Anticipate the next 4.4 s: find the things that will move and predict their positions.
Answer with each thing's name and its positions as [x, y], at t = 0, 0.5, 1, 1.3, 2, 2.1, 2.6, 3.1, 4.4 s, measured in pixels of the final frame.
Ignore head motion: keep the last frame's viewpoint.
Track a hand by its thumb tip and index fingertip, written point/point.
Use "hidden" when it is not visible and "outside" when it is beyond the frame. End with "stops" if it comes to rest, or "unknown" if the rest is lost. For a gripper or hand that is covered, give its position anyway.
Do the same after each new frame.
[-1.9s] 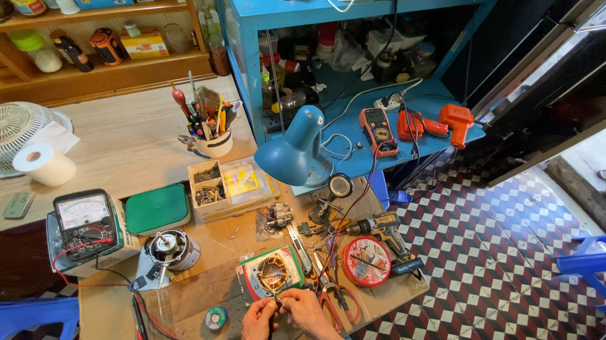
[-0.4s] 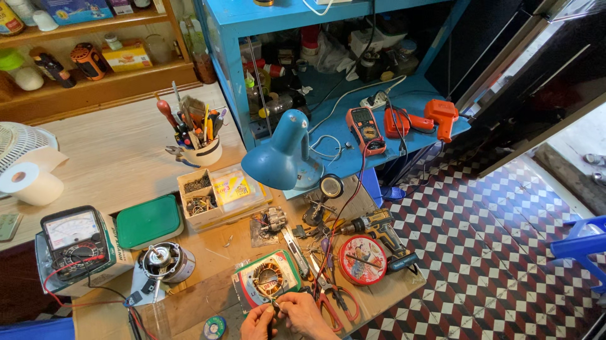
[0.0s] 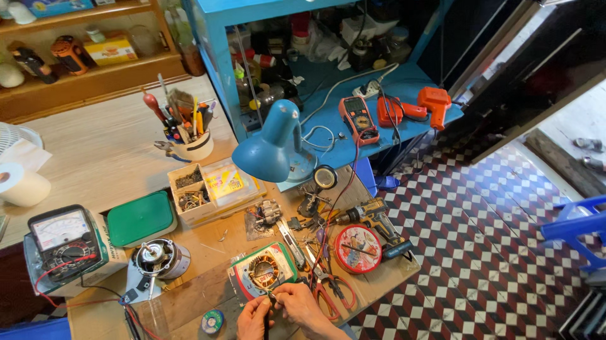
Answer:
black multimeter probe: [267, 321] [273, 327] [270, 304] [270, 305] [267, 307] [267, 307] [267, 308] hidden [272, 308]
right hand: [278, 297]/[272, 300] [283, 294]/[278, 296] [280, 291]/[274, 290] [279, 291]/[274, 291] [273, 289]/[273, 290] [273, 289]/[273, 291] [278, 288]/[278, 290] [268, 283]/[271, 285] [283, 292]/[279, 287]

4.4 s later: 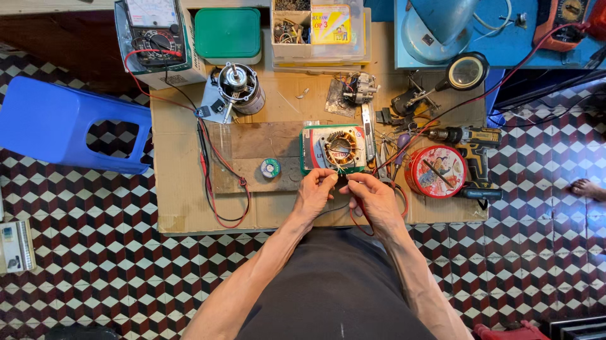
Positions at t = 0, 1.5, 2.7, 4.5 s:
red multimeter probe: [357, 199] [359, 195] [342, 210] hidden
black multimeter probe: [331, 190] [345, 196] [311, 219] hidden
copper-wound motor stator: [341, 148] [333, 164] [326, 169] [326, 169]
left hand: [334, 175]/[334, 174] [340, 178]/[339, 176] [300, 190]/[302, 188] [311, 185]/[316, 179]
right hand: [353, 182]/[348, 175] [356, 177]/[354, 170] [334, 187]/[331, 181] [318, 181]/[309, 173]

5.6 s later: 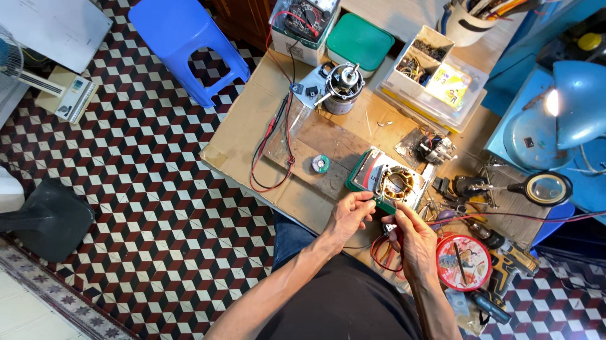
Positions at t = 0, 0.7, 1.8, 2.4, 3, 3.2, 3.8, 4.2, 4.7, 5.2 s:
red multimeter probe: [399, 229] [399, 227] [391, 223] [391, 225] [389, 228] [391, 232] [392, 237] stops
black multimeter probe: hidden [358, 227] [366, 224] [366, 224] [365, 220] [368, 223] [375, 223] stops
copper-wound motor stator: [397, 183] [397, 183] [401, 180] [401, 182] [407, 186] [411, 189] [417, 192] [418, 195] stops
left hand: [371, 203]/[372, 198] [371, 201]/[377, 203] [376, 201]/[377, 200] [376, 202]/[377, 202] [376, 203]/[379, 203] [379, 206]/[380, 207] [388, 210]/[389, 212] stops
right hand: [401, 214]/[395, 203] [401, 210]/[395, 200] [396, 209]/[390, 199] [396, 209]/[391, 200] [394, 212]/[391, 203] [396, 216]/[394, 206] [403, 222]/[400, 213] stops

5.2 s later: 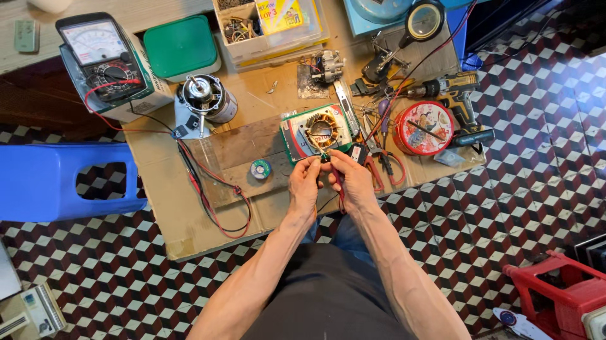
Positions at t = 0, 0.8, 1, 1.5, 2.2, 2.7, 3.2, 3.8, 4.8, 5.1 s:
red multimeter probe: [337, 178] [338, 172] [340, 172] [341, 172] hidden hidden hidden [358, 167] [357, 180] [356, 181]
black multimeter probe: [317, 179] [314, 183] [316, 179] [316, 179] hidden hidden hidden hidden [337, 178] [337, 179]
copper-wound motor stator: [322, 130] [320, 132] [321, 131] [321, 134] [315, 141] [312, 145] [323, 141] [334, 138] stops
right hand: [336, 159]/[329, 152] [333, 157]/[327, 150] [334, 156]/[327, 150] [335, 158]/[328, 152] [333, 161]/[325, 158] [330, 164]/[320, 165] [338, 158]/[327, 158] [355, 153]/[346, 149] [357, 164]/[346, 158] [357, 165]/[346, 159]

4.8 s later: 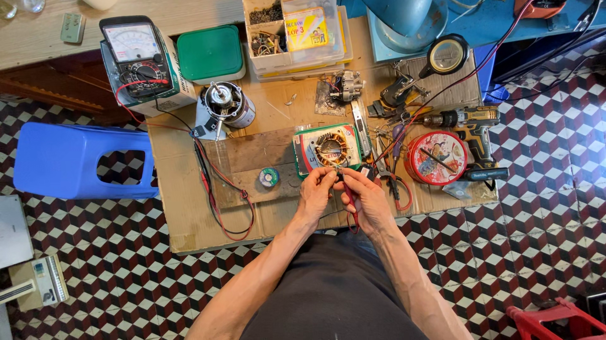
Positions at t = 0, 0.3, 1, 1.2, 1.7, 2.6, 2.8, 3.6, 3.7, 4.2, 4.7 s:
red multimeter probe: [348, 193] [348, 194] [347, 193] [345, 194] [339, 202] stops
black multimeter probe: [330, 189] [331, 190] [329, 191] [325, 193] [317, 197] stops
copper-wound motor stator: [331, 149] [332, 149] [330, 150] [326, 149] [319, 158] stops
left hand: [332, 173]/[334, 172] [334, 173]/[335, 172] [331, 173]/[333, 172] [326, 175]/[329, 172] [320, 179]/[321, 176] stops
right hand: [350, 177]/[340, 170] [350, 178]/[341, 171] [348, 177]/[340, 169] [343, 179]/[335, 170] [339, 184]/[330, 178] stops

